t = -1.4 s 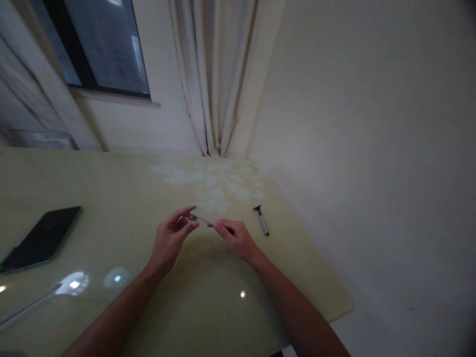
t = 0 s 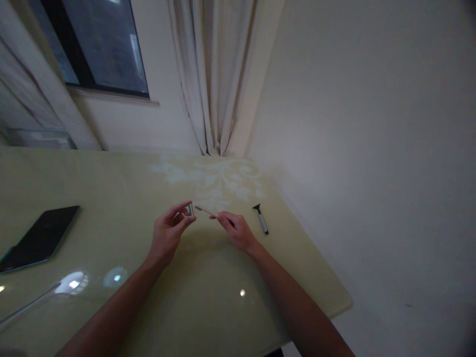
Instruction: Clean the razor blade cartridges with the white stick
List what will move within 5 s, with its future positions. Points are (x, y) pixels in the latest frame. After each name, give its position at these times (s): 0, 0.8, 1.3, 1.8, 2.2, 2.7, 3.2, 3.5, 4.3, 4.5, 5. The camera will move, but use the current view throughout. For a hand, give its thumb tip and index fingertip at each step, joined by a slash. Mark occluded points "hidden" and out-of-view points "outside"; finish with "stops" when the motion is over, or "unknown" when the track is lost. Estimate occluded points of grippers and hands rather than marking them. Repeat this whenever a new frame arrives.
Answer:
white stick brush with dark bristles: (213, 215) (221, 207) (223, 208) (260, 196) (266, 209) (266, 214) (267, 216) (267, 216) (269, 217) stops
razor blade cartridge: (190, 209) (200, 223) (206, 225) (229, 221) (249, 216) (248, 214) (249, 217) (249, 218) stops
left hand: (197, 215)/(192, 202) (193, 215)/(193, 217) (201, 229)/(204, 232) (229, 220)/(228, 225) (248, 217)/(248, 219) (247, 214)/(242, 212) unknown
right hand: (217, 217)/(208, 220) (224, 208)/(215, 213) (224, 208)/(217, 214) (260, 199)/(258, 202) (267, 213)/(265, 212) (267, 216)/(266, 214) (268, 216)/(268, 215) (267, 216)/(268, 215) (266, 202)/(265, 209) (256, 203)/(254, 211) (241, 213)/(240, 216)

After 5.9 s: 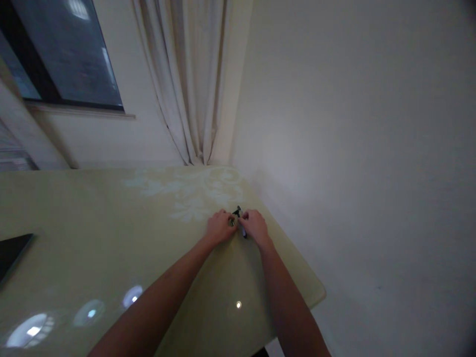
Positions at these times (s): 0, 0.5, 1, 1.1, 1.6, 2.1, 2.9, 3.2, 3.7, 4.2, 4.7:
white stick brush with dark bristles: (243, 217) (232, 220) (166, 233) (160, 234) (161, 241) (161, 241) (153, 227) stops
razor blade cartridge: (233, 223) (152, 241) (136, 240) (134, 242) hidden hidden (130, 245) stops
silver and black razor handle: (242, 226) (231, 221) (169, 233) (163, 236) (159, 244) (155, 244) (182, 231) (200, 228) (194, 232) (194, 239) (194, 238)
razor blade cartridge: (236, 212) (224, 215) (159, 226) (152, 229) (151, 228) (144, 231) (181, 212) (198, 214) (183, 226) (180, 233) (180, 233)
left hand: (235, 226)/(233, 220) (158, 244)/(156, 238) (141, 244)/(143, 237) (139, 244)/(141, 237) (152, 240)/(151, 244) (160, 244)/(153, 251) (182, 238)/(177, 245) (196, 243)/(189, 247) (187, 236)/(188, 220) (187, 239)/(189, 226) (188, 240)/(189, 226)
right hand: (240, 218)/(242, 220) (231, 223)/(232, 222) (167, 235)/(173, 234) (159, 238)/(165, 234) (161, 233)/(162, 237) (166, 233)/(162, 237) (187, 224)/(182, 231) (195, 220)/(192, 230) (186, 231)/(191, 241) (192, 229)/(193, 248) (191, 229)/(199, 245)

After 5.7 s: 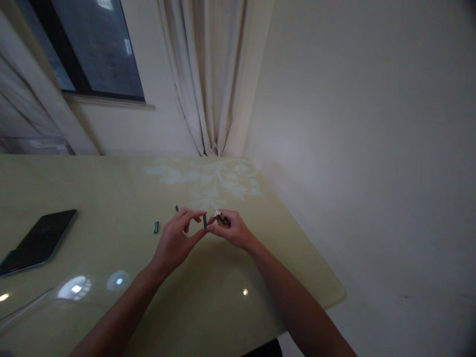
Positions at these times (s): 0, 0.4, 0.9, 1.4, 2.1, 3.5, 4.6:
razor blade cartridge: (156, 227) (156, 227) (156, 227) (157, 227) (183, 210) (222, 211) (217, 201)
silver and black razor handle: (225, 220) (225, 218) (243, 207) (251, 206) (239, 203) (235, 212) (233, 213)
razor blade cartridge: (205, 221) (208, 224) (230, 212) (241, 212) hidden hidden hidden
left hand: (208, 224)/(206, 213) (211, 227)/(209, 216) (192, 224)/(189, 210) (161, 231)/(161, 219) (188, 214)/(183, 204) (225, 218)/(227, 205) (220, 208)/(221, 198)
right hand: (206, 227)/(211, 226) (209, 223)/(211, 225) (230, 212)/(233, 216) (241, 212)/(245, 215) (229, 204)/(231, 211) (225, 206)/(223, 211) (233, 199)/(221, 215)

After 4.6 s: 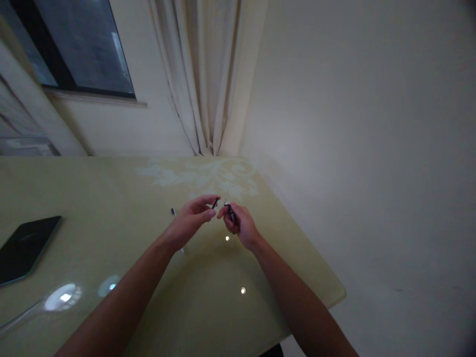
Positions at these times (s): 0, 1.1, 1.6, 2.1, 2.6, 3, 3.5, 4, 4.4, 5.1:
razor blade cartridge: (215, 204) (216, 208) (215, 210) (215, 210) (216, 212) (215, 213) (217, 216) (218, 209) (220, 216) (219, 210)
left hand: (218, 211)/(219, 199) (218, 217)/(221, 204) (218, 219)/(221, 203) (218, 223)/(222, 205) (219, 224)/(222, 205) (217, 225)/(221, 207) (216, 223)/(220, 209) (217, 214)/(223, 204) (218, 216)/(231, 208) (227, 212)/(227, 215)
right hand: (231, 201)/(219, 218) (225, 210)/(220, 227) (225, 211)/(227, 230) (230, 212)/(218, 227) (227, 213)/(228, 231) (225, 213)/(230, 232) (225, 216)/(229, 233) (220, 215)/(220, 221) (222, 216)/(225, 218) (221, 218)/(217, 212)

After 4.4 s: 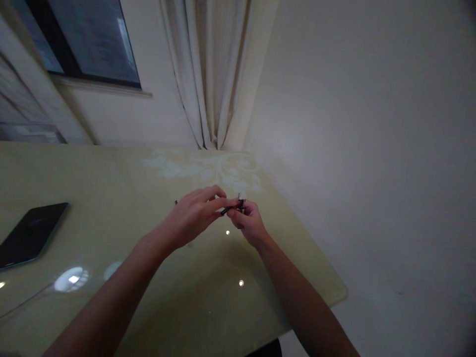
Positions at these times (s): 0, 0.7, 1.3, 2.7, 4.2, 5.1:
razor blade cartridge: (225, 210) (225, 205) (224, 200) (224, 203) (225, 208) (225, 209)
silver and black razor handle: (242, 207) (244, 217) (239, 211) (236, 211) (238, 212) (239, 214)
left hand: (223, 211)/(236, 203) (232, 207)/(231, 210) (225, 208)/(228, 195) (226, 211)/(230, 197) (224, 218)/(229, 201) (226, 217)/(230, 202)
right hand: (227, 211)/(230, 213) (225, 213)/(222, 207) (237, 199)/(227, 209) (234, 203)/(226, 216) (230, 214)/(225, 222) (229, 214)/(227, 224)

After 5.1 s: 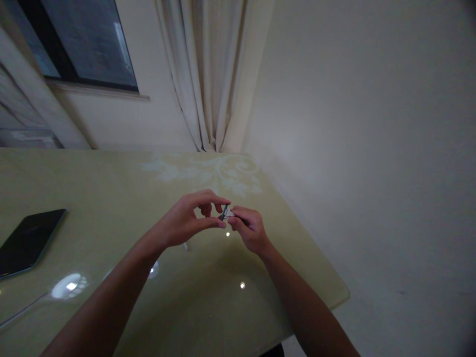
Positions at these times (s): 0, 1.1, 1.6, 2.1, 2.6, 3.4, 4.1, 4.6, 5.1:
white stick brush with dark bristles: (186, 245) (185, 231) (227, 229) (238, 215) (259, 202) (233, 214) (230, 211) (228, 205) (215, 200)
razor blade cartridge: (224, 212) (254, 199) stops
silver and black razor handle: (238, 218) (261, 215) stops
razor blade cartridge: hidden (243, 211) (243, 211) (243, 211) (243, 211) (217, 218) (217, 216) (216, 213) (206, 202)
left hand: (226, 220)/(229, 205) (179, 222)/(185, 224) (217, 220)/(220, 223) (232, 218)/(233, 219) (238, 211)/(237, 204) (217, 223)/(213, 213) (219, 222)/(218, 211) (214, 216)/(221, 207) (203, 199)/(205, 195)
right hand: (228, 217)/(226, 227) (256, 205)/(255, 205) (255, 206)/(255, 206) (235, 210)/(234, 223) (251, 191)/(249, 196) (218, 211)/(220, 219) (219, 212)/(221, 219) (219, 209)/(220, 212) (207, 207)/(208, 207)

